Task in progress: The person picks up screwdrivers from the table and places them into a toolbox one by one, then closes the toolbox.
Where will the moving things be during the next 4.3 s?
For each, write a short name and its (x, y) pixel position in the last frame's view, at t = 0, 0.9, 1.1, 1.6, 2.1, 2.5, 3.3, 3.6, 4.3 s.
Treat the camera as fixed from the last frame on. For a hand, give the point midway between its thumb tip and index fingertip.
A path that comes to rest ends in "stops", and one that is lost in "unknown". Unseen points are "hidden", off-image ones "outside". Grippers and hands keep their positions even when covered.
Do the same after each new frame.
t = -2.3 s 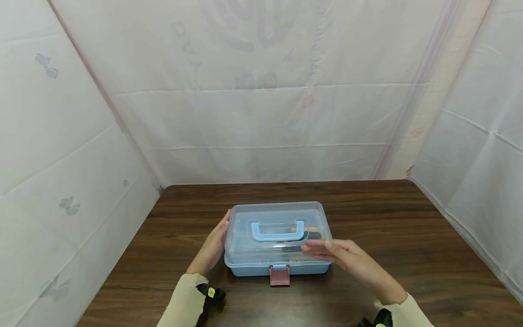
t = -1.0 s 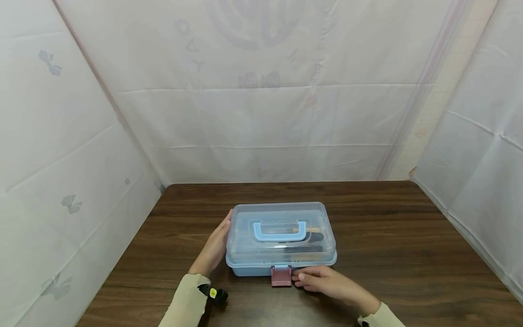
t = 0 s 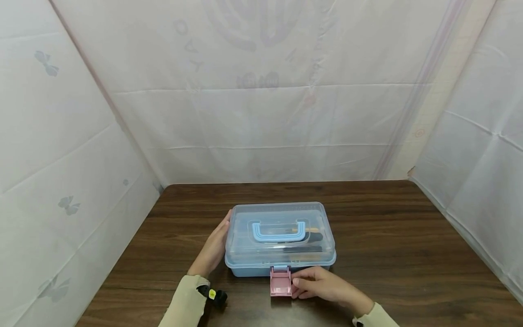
right hand: (285, 284) (284, 292) (284, 290) (284, 281) (282, 273) (281, 272) (280, 270) (280, 273) (278, 282)

